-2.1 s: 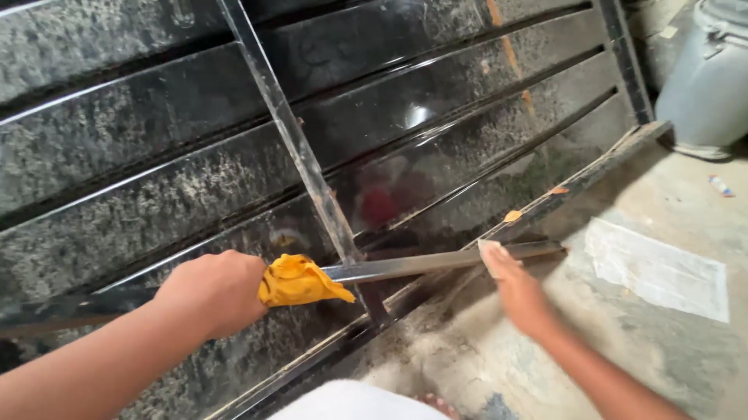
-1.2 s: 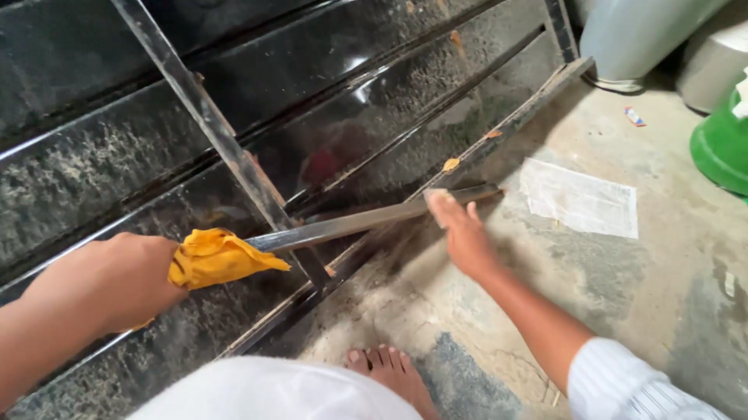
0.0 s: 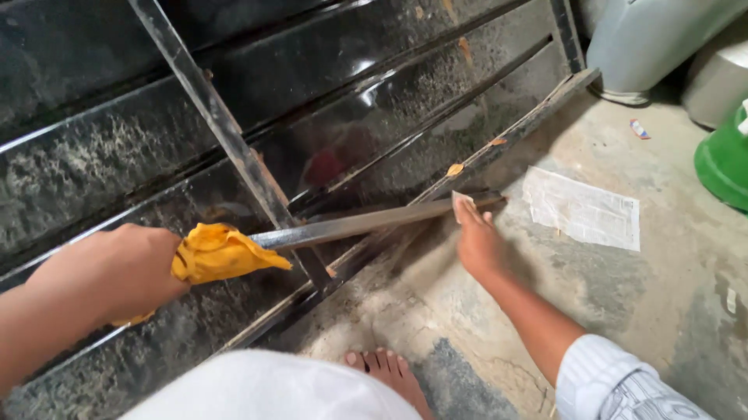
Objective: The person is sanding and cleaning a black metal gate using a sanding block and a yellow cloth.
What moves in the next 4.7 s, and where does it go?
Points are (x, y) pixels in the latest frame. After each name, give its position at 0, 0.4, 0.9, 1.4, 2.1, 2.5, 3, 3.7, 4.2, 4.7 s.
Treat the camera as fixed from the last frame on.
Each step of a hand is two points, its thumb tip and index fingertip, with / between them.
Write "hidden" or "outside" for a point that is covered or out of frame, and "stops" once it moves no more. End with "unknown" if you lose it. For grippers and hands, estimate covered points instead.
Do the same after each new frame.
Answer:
pale yellow sanding block: (462, 204) (438, 199) (444, 202) (441, 222) (481, 203) (447, 202) (470, 182) (440, 210) (487, 215) (477, 228)
yellow cloth: (222, 254) (222, 254) (225, 254) (226, 264) (236, 259) hidden hidden (206, 266) (214, 262) (215, 260)
right hand: (470, 230)/(457, 198) (445, 222)/(432, 199) (452, 227)/(439, 199) (461, 237)/(442, 210) (473, 220)/(457, 194) (464, 223)/(445, 200) (463, 193)/(447, 176) (463, 210)/(452, 196) (485, 218)/(484, 207) (478, 227)/(474, 216)

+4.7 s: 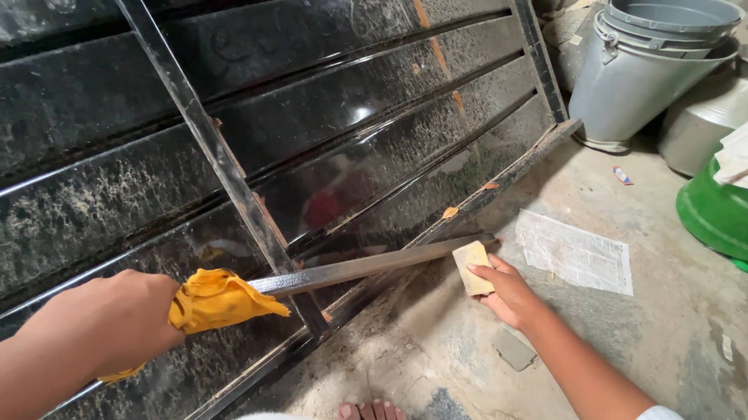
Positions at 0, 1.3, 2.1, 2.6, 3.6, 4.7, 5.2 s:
pale yellow sanding block: (473, 267) (455, 247) (406, 254) (452, 251) (395, 267) (440, 252) (414, 252)
right hand: (474, 267)/(470, 256) (460, 258)/(452, 240) (433, 258)/(416, 244) (455, 265)/(446, 242) (420, 278)/(407, 254) (461, 270)/(449, 247) (437, 271)/(421, 245)

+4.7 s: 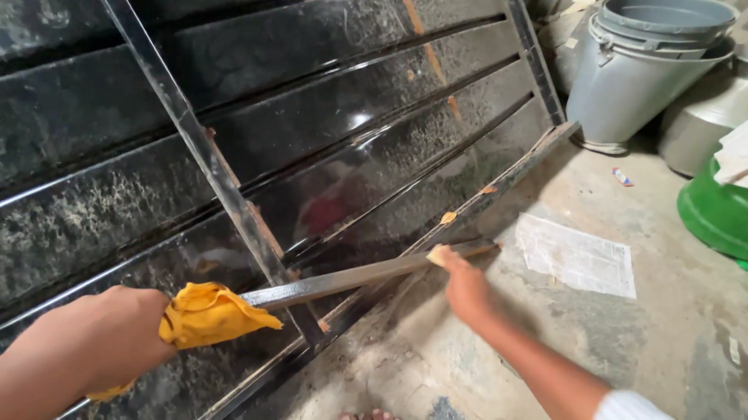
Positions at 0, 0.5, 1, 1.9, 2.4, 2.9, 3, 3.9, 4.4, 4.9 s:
pale yellow sanding block: (438, 255) (411, 257) (431, 265) (295, 296) (336, 281) (306, 289) (304, 301) (294, 292) (314, 286) (388, 269)
right hand: (460, 273)/(447, 250) (435, 275)/(418, 249) (426, 291)/(418, 261) (312, 319)/(311, 276) (336, 299)/(335, 266) (320, 315)/(326, 276) (320, 309)/(325, 268) (315, 311)/(319, 276) (335, 303)/(331, 273) (375, 287)/(370, 263)

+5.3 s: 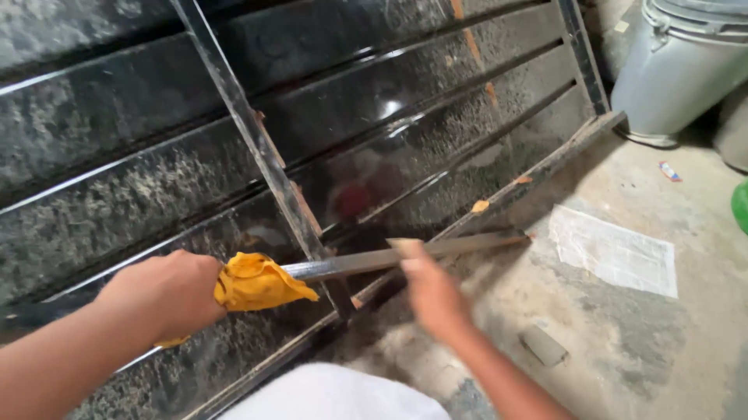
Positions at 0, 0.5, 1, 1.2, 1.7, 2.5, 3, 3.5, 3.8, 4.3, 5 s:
pale yellow sanding block: (401, 247) (365, 255) (419, 246) (340, 262) (344, 265) (444, 241) (333, 266) (354, 249) (341, 255) (334, 254) (348, 241)
left hand: (220, 299)/(203, 292) (210, 298)/(200, 291) (212, 301)/(199, 294) (209, 302)/(195, 293) (208, 304)/(198, 296) (212, 301)/(190, 299) (203, 306)/(196, 299) stops
right hand: (410, 264)/(411, 241) (374, 275)/(373, 244) (410, 265)/(411, 243) (350, 286)/(356, 254) (364, 275)/(367, 245) (439, 255)/(440, 237) (347, 274)/(344, 247) (353, 277)/(355, 251) (353, 281)/(353, 252) (338, 284)/(341, 254) (348, 269)/(349, 242)

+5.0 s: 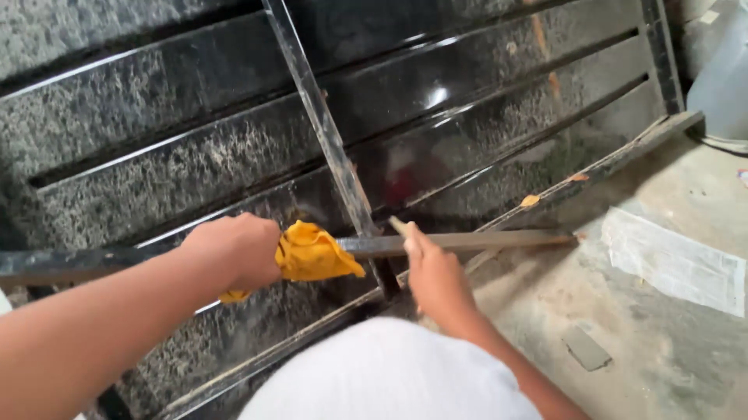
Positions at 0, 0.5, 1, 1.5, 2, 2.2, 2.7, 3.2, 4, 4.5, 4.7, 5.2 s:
pale yellow sanding block: (400, 228) (393, 237) (375, 244) (372, 252) (386, 248) (387, 252) (380, 253) (412, 241) (370, 257) (388, 252) (400, 247) (361, 263)
right hand: (398, 255)/(400, 229) (400, 253)/(397, 228) (389, 256)/(390, 232) (388, 264)/(391, 236) (398, 269)/(392, 238) (408, 275)/(398, 247) (401, 277)/(395, 247) (403, 266)/(397, 232) (405, 276)/(397, 238) (409, 279)/(400, 240) (405, 274)/(397, 239) (400, 280)/(386, 245)

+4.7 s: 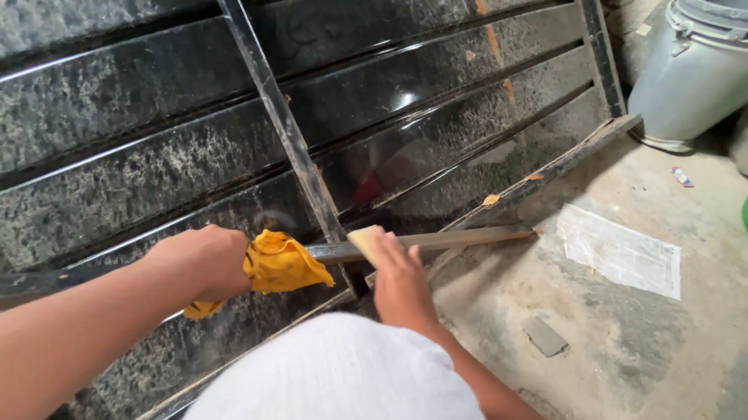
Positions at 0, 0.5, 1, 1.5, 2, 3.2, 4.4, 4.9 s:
pale yellow sanding block: (366, 243) (328, 262) (360, 242) (336, 255) (332, 257) (332, 258) (437, 237) (363, 250)
right hand: (372, 270)/(363, 235) (367, 276)/(352, 242) (363, 274)/(358, 238) (354, 276)/(345, 235) (352, 276)/(347, 235) (336, 291)/(340, 237) (429, 251)/(442, 223) (358, 272)/(372, 233)

